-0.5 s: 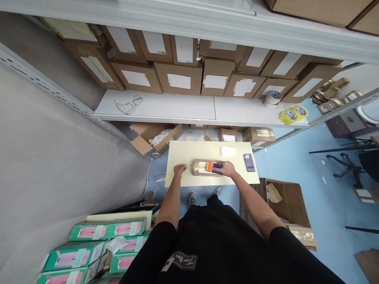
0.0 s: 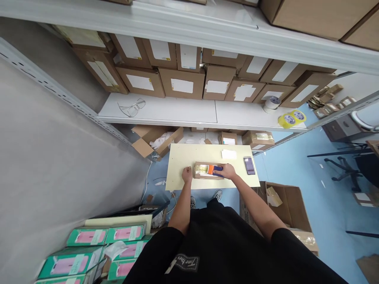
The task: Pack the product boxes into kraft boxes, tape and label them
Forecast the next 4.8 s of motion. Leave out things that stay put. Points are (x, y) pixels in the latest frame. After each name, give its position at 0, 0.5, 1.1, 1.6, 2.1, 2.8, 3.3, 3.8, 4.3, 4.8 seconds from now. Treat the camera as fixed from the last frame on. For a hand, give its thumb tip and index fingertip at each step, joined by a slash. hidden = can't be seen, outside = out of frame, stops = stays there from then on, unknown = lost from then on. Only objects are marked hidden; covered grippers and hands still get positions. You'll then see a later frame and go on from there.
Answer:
small kraft cardboard box: (206, 170) (209, 170) (199, 168) (189, 170) (215, 174) (202, 168) (207, 169) (213, 171) (194, 165) (204, 169)
orange and blue tape dispenser: (215, 170) (225, 170) (219, 169) (197, 168) (223, 172) (213, 170) (205, 171) (244, 179) (204, 164) (214, 166)
right hand: (213, 170)/(220, 171) (221, 172)/(229, 172) (217, 170)/(225, 172) (195, 167)/(203, 167) (222, 172)/(229, 172) (212, 173)/(219, 173) (202, 172)/(210, 169) (243, 178)/(249, 179) (203, 165)/(210, 165) (213, 167)/(220, 166)

